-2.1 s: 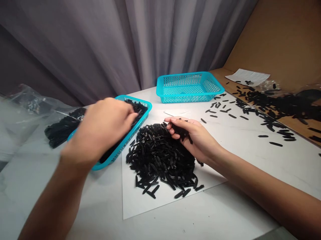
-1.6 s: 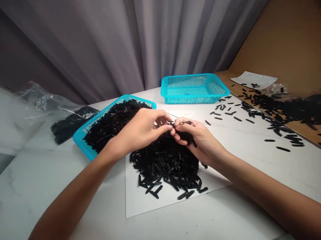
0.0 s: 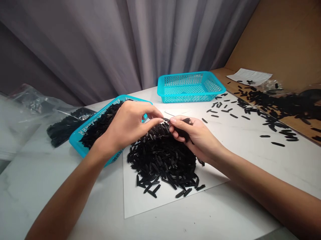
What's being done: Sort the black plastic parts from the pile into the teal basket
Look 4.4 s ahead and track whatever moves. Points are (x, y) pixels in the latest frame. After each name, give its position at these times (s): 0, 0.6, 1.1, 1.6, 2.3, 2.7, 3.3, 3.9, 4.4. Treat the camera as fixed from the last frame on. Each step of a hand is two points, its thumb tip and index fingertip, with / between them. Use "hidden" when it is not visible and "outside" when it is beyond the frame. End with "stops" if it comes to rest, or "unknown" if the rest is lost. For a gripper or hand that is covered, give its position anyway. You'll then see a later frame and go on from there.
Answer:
small black plastic part: hidden hidden (166, 126) (166, 123) (168, 122) (168, 121) (142, 105) hidden hidden
left hand: (159, 118)/(161, 119) (165, 133)/(173, 133) (161, 123)/(167, 124) (164, 122)/(165, 123) (164, 123)/(165, 124) (164, 120)/(163, 125) (150, 107)/(152, 100) (168, 120)/(169, 119) (164, 119)/(167, 120)
right hand: (170, 119)/(172, 127) (165, 141)/(162, 134) (167, 132)/(165, 125) (168, 124)/(170, 127) (170, 121)/(171, 128) (171, 117)/(170, 129) (169, 127)/(166, 122) (169, 124)/(167, 125) (170, 121)/(172, 125)

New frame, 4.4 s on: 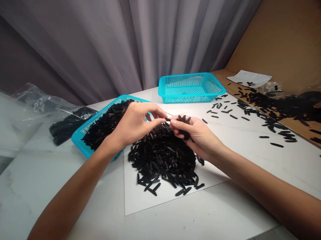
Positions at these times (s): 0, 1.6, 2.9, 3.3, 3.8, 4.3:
handful of black plastic parts: (184, 131) (182, 132) (183, 132) (183, 132) (184, 134) (180, 137)
left hand: (164, 119)/(168, 119) (106, 112)/(104, 116) (164, 121)/(166, 120) (164, 120)/(164, 122) (117, 111)/(116, 114) (168, 130)/(171, 133)
right hand: (171, 121)/(173, 125) (172, 118)/(169, 123) (169, 122)/(171, 127) (170, 119)/(172, 128) (172, 129)/(168, 122) (169, 137)/(167, 128)

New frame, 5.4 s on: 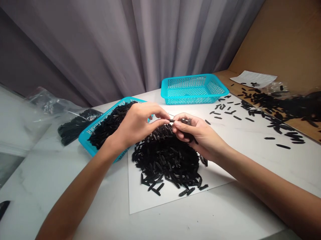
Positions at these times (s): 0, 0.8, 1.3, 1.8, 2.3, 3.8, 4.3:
handful of black plastic parts: (187, 133) (187, 134) (184, 139) (184, 137) (184, 134) (191, 127) (191, 128)
left hand: (168, 121)/(169, 120) (167, 120)/(167, 121) (147, 116)/(148, 111) (166, 129)/(165, 131) (165, 125)/(164, 126) (174, 120)/(172, 119) (175, 119)/(172, 115)
right hand: (173, 123)/(176, 124) (174, 121)/(175, 126) (173, 136)/(164, 127) (171, 134)/(167, 128) (171, 122)/(173, 131) (175, 122)/(173, 122) (175, 119)/(179, 128)

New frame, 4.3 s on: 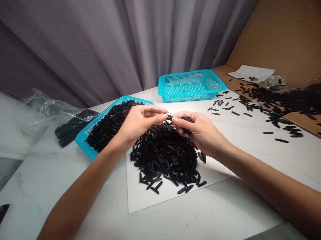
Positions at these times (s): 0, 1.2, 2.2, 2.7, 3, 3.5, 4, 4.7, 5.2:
left hand: (171, 117)/(169, 113) (171, 116)/(169, 117) (170, 117)/(169, 119) (172, 117)/(171, 120) (172, 117)/(169, 120) (172, 119)/(170, 118) (174, 116)/(169, 113) (171, 115)/(171, 117) (171, 114)/(171, 116)
right hand: (171, 117)/(176, 126) (171, 123)/(179, 131) (169, 123)/(170, 126) (169, 123)/(173, 128) (168, 123)/(172, 129) (174, 120)/(171, 120) (173, 118)/(177, 124) (174, 116)/(179, 125) (173, 118)/(181, 126)

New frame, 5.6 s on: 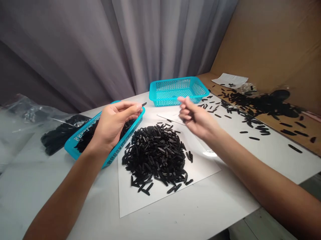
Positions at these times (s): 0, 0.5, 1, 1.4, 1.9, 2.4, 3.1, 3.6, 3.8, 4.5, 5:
left hand: (143, 105)/(141, 105) (105, 133)/(103, 134) (111, 139)/(108, 132) (104, 148)/(108, 138) (119, 162)/(115, 145) (140, 174)/(138, 158) (139, 177)/(140, 175) (138, 175)/(137, 172) (138, 175)/(137, 172) (138, 183)/(137, 179) (97, 149)/(98, 149)
right hand: (184, 95)/(181, 99) (154, 133)/(154, 136) (150, 153)/(144, 147) (178, 114)/(175, 113) (173, 124)/(173, 123) (158, 135)/(160, 131) (143, 169)/(143, 167) (142, 169)/(143, 173) (141, 171)/(147, 178) (141, 168)/(148, 181) (147, 175)/(141, 158)

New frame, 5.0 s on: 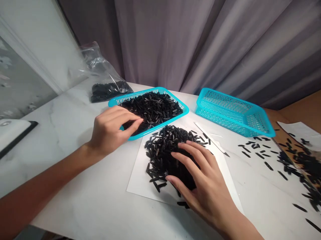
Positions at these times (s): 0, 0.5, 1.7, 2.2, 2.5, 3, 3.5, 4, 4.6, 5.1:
large handful of black plastic parts: (183, 167) (180, 160) (191, 157) (194, 162) (192, 160) (193, 158) (194, 159) (195, 159) (196, 160) (198, 162)
left hand: (140, 122)/(141, 123) (155, 150)/(158, 142) (187, 153)/(191, 144) (184, 151)/(189, 147) (183, 142)/(184, 137) (180, 145)/(183, 136) (181, 144)/(181, 138) (182, 140)/(181, 138) (174, 137)/(183, 137) (184, 147)/(187, 146)
right hand: (171, 175)/(171, 155) (173, 164)/(171, 148) (186, 134)/(183, 136) (187, 137)/(186, 141) (187, 137)/(181, 139) (188, 138)/(185, 138) (189, 139)/(187, 138) (190, 138)/(189, 137) (191, 138)/(189, 137) (188, 142)/(187, 141)

